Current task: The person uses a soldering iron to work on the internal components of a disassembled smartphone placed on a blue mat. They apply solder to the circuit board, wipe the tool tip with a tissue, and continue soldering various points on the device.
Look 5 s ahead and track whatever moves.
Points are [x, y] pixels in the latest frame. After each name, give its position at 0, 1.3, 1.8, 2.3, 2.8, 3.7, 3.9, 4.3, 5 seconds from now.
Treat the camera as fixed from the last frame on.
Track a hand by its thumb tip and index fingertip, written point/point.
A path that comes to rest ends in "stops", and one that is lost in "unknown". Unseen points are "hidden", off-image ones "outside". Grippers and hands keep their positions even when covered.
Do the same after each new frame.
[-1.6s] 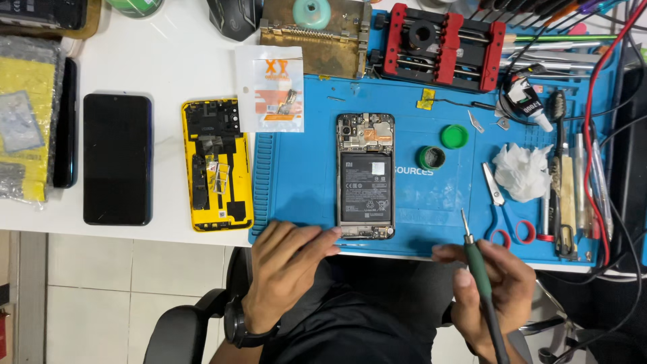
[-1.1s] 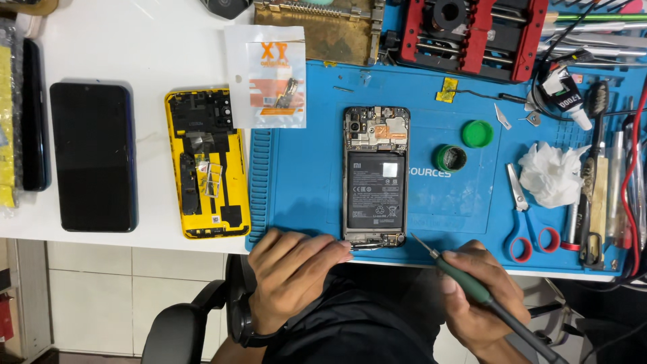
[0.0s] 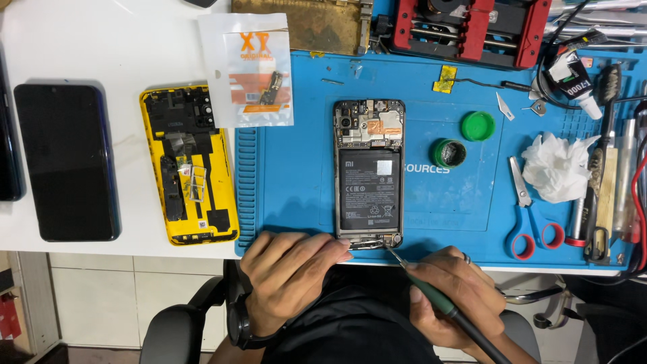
green-handled soldering iron: [441, 301] [521, 252] outside [586, 181] [585, 194] [580, 288] [549, 295] [492, 287] [485, 277]
curved metal tweezers: [354, 244] [302, 230] [292, 236] outside outside [384, 281] [311, 295] [273, 289] [488, 220]
small flux bottle with white nozzle: hidden outside outside outside [358, 7] [514, 329] [481, 292] [432, 284] [447, 294]
left hand: [347, 250]/[344, 246] [288, 252]/[296, 224] [286, 261]/[289, 232] outside outside [488, 340]/[474, 221] [365, 273]/[360, 270] [300, 292]/[338, 266] [566, 269]/[560, 218]
right hand: [415, 283]/[415, 265] [488, 277]/[474, 242] outside [508, 237]/[500, 166] [520, 231]/[515, 187] [478, 289]/[546, 250] [466, 292]/[516, 272] [431, 293]/[460, 283] [427, 287]/[459, 276]

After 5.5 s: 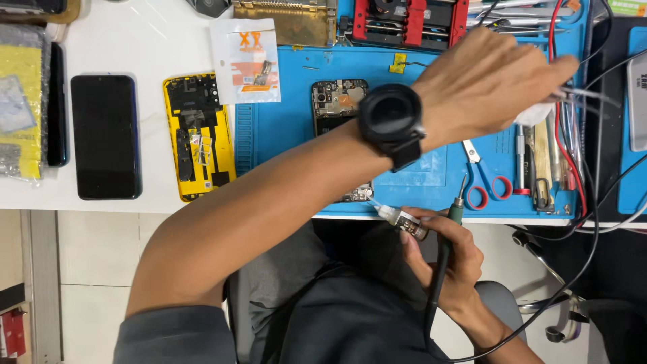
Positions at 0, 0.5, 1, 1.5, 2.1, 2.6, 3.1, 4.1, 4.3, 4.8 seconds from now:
green-handled soldering iron: [452, 224] [440, 210] [436, 215] [437, 215] [474, 212] [632, 205] [514, 187] [607, 272] [590, 247] [575, 245]
curved metal tweezers: [571, 95] [249, 144] [275, 180] [277, 181] [270, 179] [334, 195] [413, 215] [362, 138] [380, 116] [387, 116]
small flux bottle with white nozzle: [405, 221] [393, 210] [393, 213] [395, 214] [433, 209] [590, 187] [463, 187] [515, 147] stops
crumpled white tissue: [534, 112] [281, 137] [286, 151] [287, 150] [289, 146] [508, 106] [496, 110] stops
left hand: [510, 58]/[537, 72] [243, 152]/[254, 137] [289, 178]/[274, 166] [267, 179]/[280, 160] [274, 173]/[277, 159] [463, 124]/[481, 115] [461, 211]/[460, 191] [355, 145]/[362, 131] [370, 112]/[385, 108] [374, 108]/[385, 110]
right hand: [404, 236]/[427, 225] [393, 227]/[413, 214] [391, 226]/[411, 216] [392, 225]/[411, 217] [434, 222]/[460, 207] [587, 211]/[620, 192] [457, 205]/[488, 194] [595, 272]/[595, 223] [565, 249]/[601, 212] [546, 235]/[582, 211]

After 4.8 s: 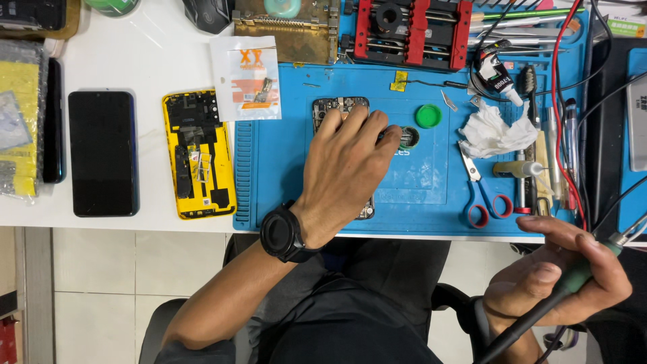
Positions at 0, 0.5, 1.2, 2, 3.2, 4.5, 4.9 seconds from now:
green-handled soldering iron: [578, 276] [574, 272] [480, 244] [424, 250] [402, 249] [402, 252] [394, 265]
curved metal tweezers: [388, 136] [387, 136] [322, 196] [330, 210] [333, 210] [325, 204] [327, 204]
left hand: [375, 128]/[387, 131] [380, 129]/[384, 136] [321, 198]/[323, 189] [324, 214]/[323, 209] [324, 214]/[325, 209] [318, 211]/[316, 199] [320, 214]/[318, 199]
right hand: [548, 265]/[584, 241] [543, 259]/[579, 239] [487, 262]/[485, 216] [409, 244]/[407, 231] [382, 236]/[382, 229] [385, 238]/[384, 231] [380, 255]/[379, 241]

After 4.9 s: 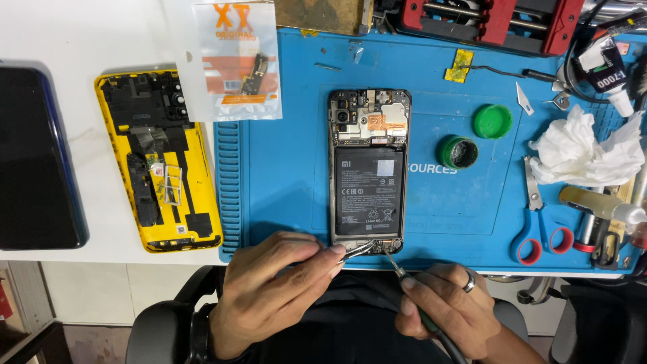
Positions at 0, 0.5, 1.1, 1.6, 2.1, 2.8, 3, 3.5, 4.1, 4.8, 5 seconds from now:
green-handled soldering iron: [426, 316] [425, 316] [429, 316] [432, 314] [437, 316] [452, 273] [506, 265] [503, 301] [459, 306] [448, 308] [458, 305]
curved metal tweezers: [349, 253] [348, 253] [348, 253] [346, 254] [348, 257] [385, 303] [369, 292] [379, 250] stops
opened smartphone with exposed battery: [369, 172] [369, 172] [369, 172] [369, 172] [369, 172] [352, 174] stops
left hand: [339, 261]/[339, 250] [339, 259]/[339, 247] [340, 261]/[338, 248] [339, 261]/[337, 248] [340, 265]/[339, 252] [379, 314]/[379, 296] [373, 297]/[371, 284] [375, 256]/[376, 248] stops
right hand: [407, 299]/[406, 280] [408, 298]/[406, 280] [410, 298]/[409, 280] [412, 294]/[408, 277] [420, 297]/[419, 279] [426, 252]/[424, 220] [474, 262]/[515, 223] [482, 287]/[479, 265] [438, 286]/[438, 270] [429, 285]/[431, 270] [437, 283]/[436, 268]

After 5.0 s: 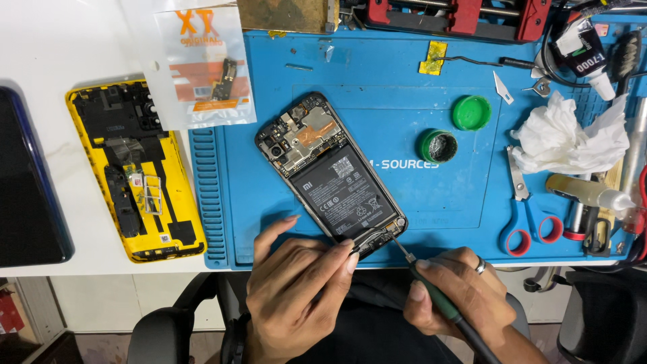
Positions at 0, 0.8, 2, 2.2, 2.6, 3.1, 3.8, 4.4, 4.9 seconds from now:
green-handled soldering iron: [441, 300] [452, 287] stops
right hand: [420, 279]/[420, 264] [426, 270]/[429, 253] [427, 271]/[429, 252] [426, 271]/[428, 251] [426, 271]/[428, 251] [427, 270]/[429, 252] [424, 269]/[428, 251] [426, 276]/[428, 257] [425, 275]/[426, 257]

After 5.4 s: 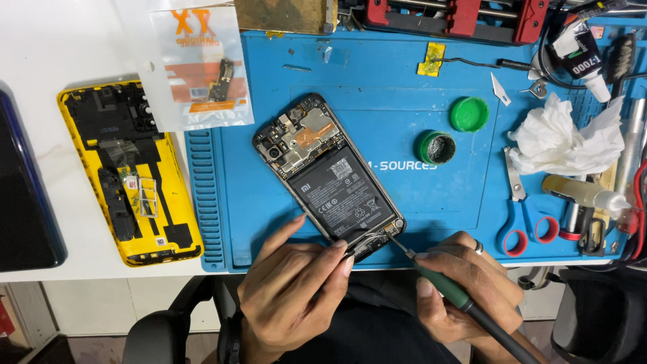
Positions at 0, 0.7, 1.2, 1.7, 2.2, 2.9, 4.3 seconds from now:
curved metal tweezers: [350, 248] [356, 260] [358, 257] [356, 259] [356, 260] stops
left hand: [347, 256]/[345, 248] [354, 265]/[349, 254] [360, 265]/[355, 251] [355, 263]/[351, 252] [353, 265]/[350, 252] stops

